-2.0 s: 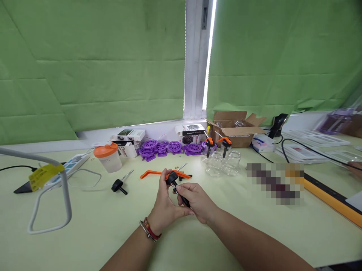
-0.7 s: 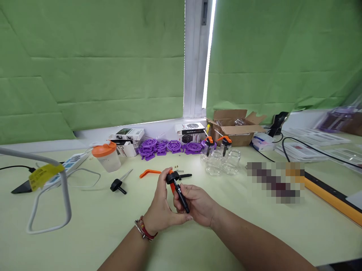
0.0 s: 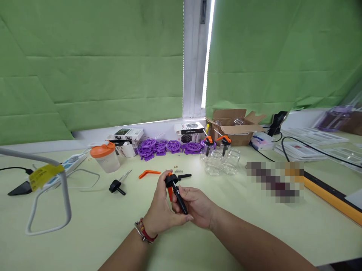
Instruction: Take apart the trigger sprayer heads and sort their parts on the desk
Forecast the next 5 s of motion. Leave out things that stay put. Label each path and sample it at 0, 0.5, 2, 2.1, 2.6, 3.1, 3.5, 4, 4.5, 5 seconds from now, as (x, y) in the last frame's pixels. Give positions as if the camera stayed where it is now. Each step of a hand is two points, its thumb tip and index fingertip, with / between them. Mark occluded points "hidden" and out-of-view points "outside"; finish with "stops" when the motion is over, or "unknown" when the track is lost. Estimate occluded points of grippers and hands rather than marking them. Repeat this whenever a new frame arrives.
orange trigger lever: (170, 190) (165, 175) (169, 177) (169, 176) (167, 177) (166, 178) hidden hidden hidden hidden
black pump cylinder tube: (182, 204) (177, 198) (181, 200) (181, 199) (179, 198) (176, 196) stops
left hand: (189, 216)/(171, 172) (180, 202)/(169, 175) (185, 208)/(173, 178) (185, 207)/(173, 178) (182, 203)/(172, 179) (178, 200)/(169, 179) (175, 198)/(168, 179) (178, 200)/(169, 179) stops
right hand: (177, 187)/(175, 200) (178, 186)/(175, 195) (175, 189)/(178, 199) (175, 190)/(178, 199) (177, 188)/(176, 195) (178, 192)/(172, 191) (179, 195)/(171, 191) (173, 191)/(174, 194) (175, 189)/(176, 197) (175, 188)/(177, 191)

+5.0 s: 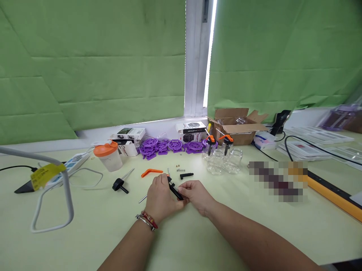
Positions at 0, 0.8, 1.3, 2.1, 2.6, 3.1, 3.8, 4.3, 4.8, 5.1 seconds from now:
black sprayer head body with metal spout: (170, 181) (170, 184) (169, 184) (163, 184) (164, 187) (162, 185) stops
black pump cylinder tube: (178, 194) (176, 197) (177, 194) (184, 191) (192, 179) (191, 182) (196, 182) (198, 178) (190, 180) (187, 180)
small metal spring: hidden hidden hidden (174, 195) (174, 195) (180, 193) (187, 192) stops
left hand: (183, 199)/(172, 178) (184, 207)/(172, 186) (181, 206)/(171, 186) (161, 191)/(166, 184) (164, 191)/(164, 181) (187, 202)/(190, 190) (186, 193)/(186, 195) (184, 192)/(184, 197) stops
right hand: (178, 186)/(179, 189) (184, 168)/(182, 168) (177, 200)/(178, 200) (185, 199)/(185, 189) (194, 183)/(193, 182) (194, 184)/(189, 184) (196, 186)/(193, 184) (197, 181)/(195, 180) (189, 183)/(187, 181) (190, 189)/(187, 188)

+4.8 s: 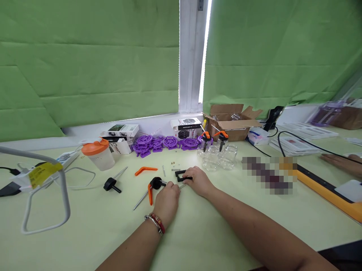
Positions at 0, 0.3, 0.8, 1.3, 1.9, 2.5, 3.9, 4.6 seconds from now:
black sprayer head body with metal spout: (157, 183) (157, 183) (157, 183) (157, 183) (157, 183) (157, 183) (157, 184) (167, 182)
orange trigger lever: (150, 191) (150, 191) (150, 191) (150, 191) (150, 191) (150, 191) (150, 196) (167, 177)
small metal spring: (182, 187) (182, 187) (182, 188) (180, 184) (179, 183) (181, 165) (176, 165) (182, 168)
left hand: (178, 190)/(179, 195) (178, 190)/(179, 195) (178, 191)/(179, 195) (179, 186)/(183, 181) (176, 185)/(178, 185) (177, 186)/(173, 174) (152, 178)/(149, 184) (169, 187)/(167, 181)
right hand: (184, 180)/(182, 178) (185, 186)/(182, 186) (183, 184)/(182, 187) (180, 187)/(180, 190) (181, 181)/(180, 182) (186, 168)/(184, 170) (176, 164)/(175, 164) (169, 183)/(171, 190)

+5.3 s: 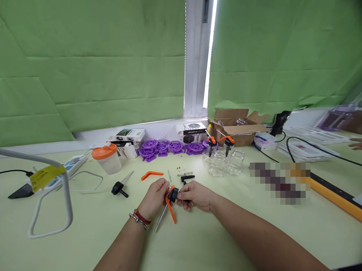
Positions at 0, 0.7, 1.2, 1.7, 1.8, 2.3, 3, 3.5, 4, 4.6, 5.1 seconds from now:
black sprayer head body with metal spout: (173, 195) (177, 198) (187, 210) (187, 209) (187, 207) (186, 192) (189, 180) (188, 181) (188, 184) (188, 185) (185, 183)
orange trigger lever: (169, 206) (177, 210) (190, 225) (190, 223) (190, 221) (179, 201) (147, 189) (144, 183) (153, 185) (152, 179) (149, 178)
thin piston rod: (171, 187) (173, 190) (166, 189) (170, 177) stops
left hand: (172, 181)/(167, 191) (176, 184)/(171, 195) (162, 181)/(160, 186) (169, 172)/(168, 175) (170, 171)/(169, 175) (185, 202)/(182, 204) (151, 194)/(149, 197) (146, 189)/(146, 186) (152, 183)/(153, 181) (148, 182)/(147, 181) (186, 196)/(183, 191)
right hand: (177, 196)/(179, 201) (175, 193)/(175, 194) (182, 204)/(182, 206) (181, 205)/(182, 207) (182, 202)/(182, 204) (183, 186)/(180, 184) (190, 172)/(188, 178) (189, 174)/(187, 179) (187, 176)/(186, 181) (186, 178)/(185, 184) (183, 186)/(184, 179)

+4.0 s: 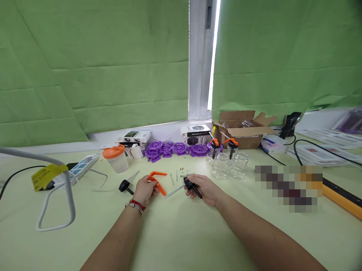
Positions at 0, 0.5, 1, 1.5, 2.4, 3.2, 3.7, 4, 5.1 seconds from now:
black sprayer head body with metal spout: (188, 183) (188, 184) (185, 182) (114, 182) hidden (113, 187) stops
orange trigger lever: (157, 184) (157, 178) (153, 177) stops
black sprayer head with orange trigger: (215, 144) (215, 144) (215, 144) (215, 144) (215, 142) (195, 150) (164, 196) (162, 201) (161, 196)
clear spray bottle: (213, 161) (213, 161) (213, 161) (213, 160) (213, 160) (187, 168) (166, 225) (164, 235) (167, 236)
small brass nozzle tip: hidden hidden hidden hidden hidden hidden (174, 168) (184, 178) (184, 178)
left hand: (156, 182)/(157, 180) (152, 181)/(152, 180) (187, 194)/(184, 190) (122, 181)/(118, 179) unknown
right hand: (189, 176)/(187, 181) (187, 178)/(187, 183) (183, 185)/(186, 179) (211, 160)/(207, 156) (210, 146)/(218, 144) (193, 158)/(200, 151) (186, 185)/(186, 187) (189, 168)/(192, 183) (186, 176)/(188, 180)

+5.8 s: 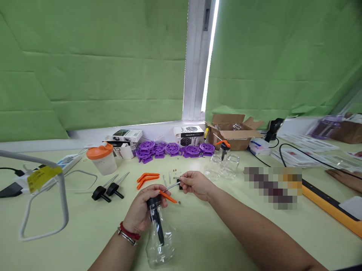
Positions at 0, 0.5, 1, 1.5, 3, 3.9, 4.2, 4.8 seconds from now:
black sprayer head with orange trigger: (154, 200) (152, 196) (147, 193) (146, 194) (151, 192) (155, 199) stops
clear spray bottle: (161, 242) (156, 233) (152, 229) (152, 229) (164, 225) (177, 209) (177, 200) (176, 202)
small brass nozzle tip: (179, 202) (179, 202) (179, 202) hidden (174, 171) (179, 170) stops
left hand: (160, 191)/(164, 189) (156, 189)/(158, 188) (150, 186)/(153, 185) (150, 187)/(153, 185) (154, 185)/(157, 182) (164, 186)/(161, 194) (156, 183)/(154, 194) (157, 184)/(157, 194)
right hand: (177, 177)/(181, 180) (177, 241)/(168, 221) (191, 206)/(184, 205) (187, 206)/(184, 212) (176, 173)/(175, 177) (179, 227)/(176, 198) (183, 203)/(182, 180) (185, 214)/(181, 183)

